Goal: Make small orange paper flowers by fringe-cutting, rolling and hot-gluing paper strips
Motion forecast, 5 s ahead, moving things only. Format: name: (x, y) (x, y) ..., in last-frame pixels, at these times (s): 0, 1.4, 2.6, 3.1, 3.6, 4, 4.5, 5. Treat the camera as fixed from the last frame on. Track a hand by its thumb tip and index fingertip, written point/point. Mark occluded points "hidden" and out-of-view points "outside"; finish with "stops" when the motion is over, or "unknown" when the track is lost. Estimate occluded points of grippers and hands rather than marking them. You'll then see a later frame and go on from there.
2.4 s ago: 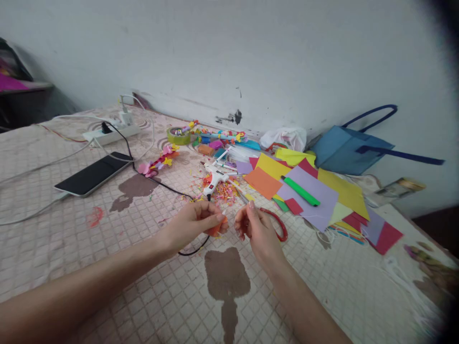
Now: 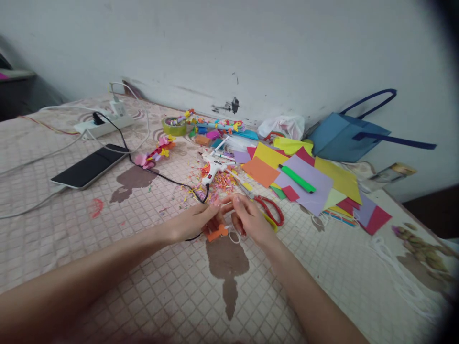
small orange fringed paper piece with white string: (218, 232) (230, 218) (224, 213) (226, 215) (225, 216) (223, 211) (219, 215) (220, 215)
left hand: (226, 202)/(227, 233) (234, 221)/(232, 220) (224, 200)/(227, 210) (230, 219)/(228, 219) (231, 219)/(229, 218) (230, 215)/(226, 210) (226, 205)/(220, 215) (225, 206)/(218, 217)
right hand: (234, 197)/(222, 205) (233, 199)/(227, 204) (260, 186)/(239, 189) (269, 181)/(251, 181) (254, 185)/(252, 182) (242, 194)/(243, 213) (226, 206)/(230, 216) (225, 207)/(229, 218)

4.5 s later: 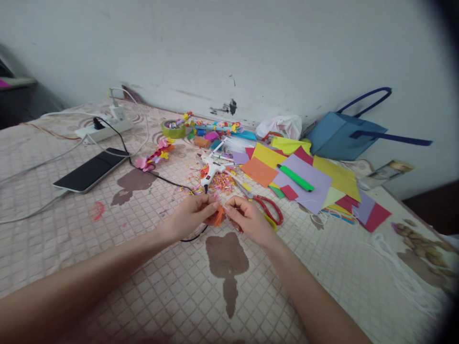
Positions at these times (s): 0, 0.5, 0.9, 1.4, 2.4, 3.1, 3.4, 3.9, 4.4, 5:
small orange fringed paper piece with white string: (218, 215) (218, 215) (220, 216) (220, 216) (219, 215) (220, 215) (218, 205) (222, 214) (223, 219) (226, 222)
scissors with red and yellow handles: (256, 200) (256, 200) (256, 200) (256, 200) (256, 200) (256, 200) (252, 199) (252, 198) (260, 200) (244, 198)
left hand: (224, 205)/(219, 215) (224, 206)/(217, 217) (224, 208)/(216, 218) (223, 209)/(216, 219) (222, 201)/(217, 215) (224, 207)/(219, 212) (221, 196)/(217, 201) (220, 207)/(215, 203) (223, 213)/(220, 214) (225, 216)/(220, 219)
right hand: (224, 206)/(228, 216) (224, 207)/(228, 218) (224, 206)/(227, 216) (225, 204)/(227, 216) (225, 205)/(228, 216) (229, 204)/(229, 214) (256, 207)/(263, 203) (256, 213)/(264, 206) (265, 213)/(267, 206) (233, 215)/(241, 209)

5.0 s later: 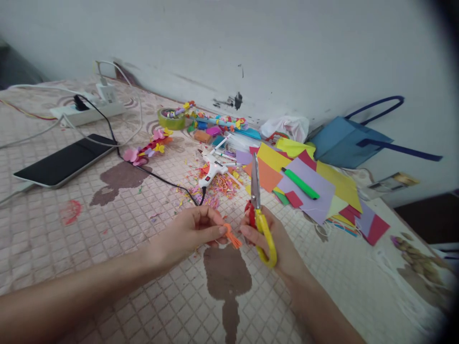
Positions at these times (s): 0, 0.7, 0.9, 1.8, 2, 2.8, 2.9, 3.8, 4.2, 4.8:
small orange fringed paper piece with white string: (232, 236) (233, 242) (231, 237) (230, 221) (227, 220) (229, 231) (227, 224) (217, 200) (217, 200) (206, 191)
scissors with red and yellow handles: (257, 210) (251, 214) (250, 214) (252, 218) (265, 211) (255, 224) (255, 222) (239, 229) (254, 223) (233, 226)
left hand: (231, 230)/(224, 232) (232, 235)/(226, 237) (231, 232)/(223, 234) (226, 216)/(224, 221) (221, 214)/(221, 218) (231, 225)/(223, 231) (227, 217)/(221, 223) (212, 195)/(210, 203) (212, 193)/(209, 202) (207, 189)/(206, 196)
right hand: (239, 228)/(248, 219) (234, 233)/(241, 224) (233, 234)/(241, 223) (242, 230)/(245, 229) (253, 223)/(251, 223) (228, 234)/(239, 229) (233, 230)/(239, 228) (226, 239)/(236, 242) (234, 234)/(243, 239) (222, 235)/(231, 232)

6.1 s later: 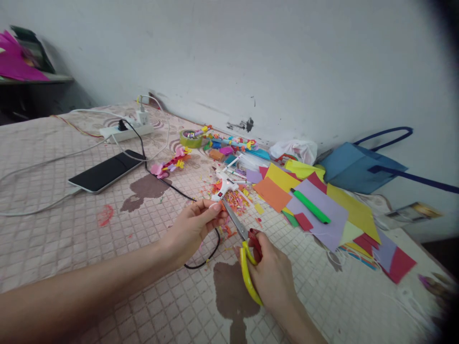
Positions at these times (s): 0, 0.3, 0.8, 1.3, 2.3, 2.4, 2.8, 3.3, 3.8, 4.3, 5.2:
small orange fringed paper piece with white string: (223, 206) (223, 207) (224, 206) (224, 207) (223, 209) (223, 209) (223, 210) (223, 215) (228, 222) (224, 218) (225, 217)
scissors with red and yellow handles: (246, 241) (246, 241) (247, 241) (247, 242) (246, 244) (246, 245) (247, 245) (247, 245) (257, 240) (252, 248) (254, 246)
left hand: (224, 206)/(221, 210) (223, 206)/(220, 209) (224, 206)/(221, 210) (224, 205)/(222, 210) (222, 202)/(219, 208) (223, 202)/(218, 208) (224, 201)/(219, 206) (228, 206)/(223, 209) (229, 216)/(227, 211) (229, 210)/(223, 205) (227, 207)/(223, 202)
right hand: (241, 248)/(249, 246) (243, 248)/(248, 243) (241, 250)/(248, 244) (238, 249)/(247, 246) (235, 256)/(245, 263) (234, 256)/(245, 263) (235, 257)/(247, 268) (235, 258)/(247, 268) (246, 252)/(251, 260) (244, 261)/(253, 269) (248, 258)/(254, 256)

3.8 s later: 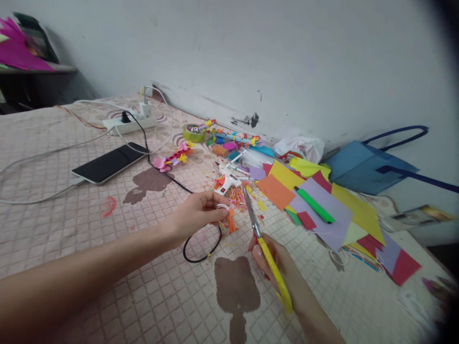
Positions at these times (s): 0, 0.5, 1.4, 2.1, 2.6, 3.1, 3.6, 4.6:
small orange fringed paper piece with white string: (231, 218) (227, 214) (228, 213) (227, 213) (225, 211) (225, 210) stops
scissors with red and yellow handles: (260, 237) (254, 245) (257, 243) stops
left hand: (232, 212)/(230, 207) (232, 206)/(226, 200) (231, 202)/(227, 197) stops
right hand: (248, 249)/(253, 257) (245, 257)/(254, 266) (250, 255)/(256, 253) (251, 254)/(259, 250) (252, 252)/(261, 252) (253, 252)/(261, 253) (252, 253)/(260, 252) (254, 252)/(260, 249)

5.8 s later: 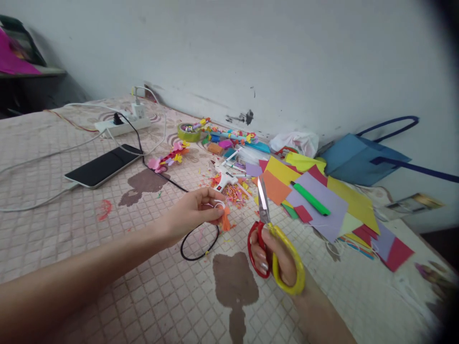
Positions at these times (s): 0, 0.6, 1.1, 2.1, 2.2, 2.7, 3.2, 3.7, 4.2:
small orange fringed paper piece with white string: (225, 219) (236, 237) (234, 227) (239, 223) (235, 215) (223, 191) stops
scissors with red and yellow handles: (267, 224) (257, 221) (274, 218) (269, 226) (272, 227) (256, 240) stops
left hand: (228, 210)/(225, 202) (237, 235)/(233, 225) (227, 224)/(232, 225) (240, 234)/(232, 238) (237, 225)/(230, 229) (227, 200)/(219, 206) stops
right hand: (261, 229)/(255, 244) (239, 241)/(242, 236) (252, 228)/(253, 232) (247, 237)/(252, 240) (253, 235)/(256, 240) (251, 250)/(254, 243) (253, 249)/(257, 245) stops

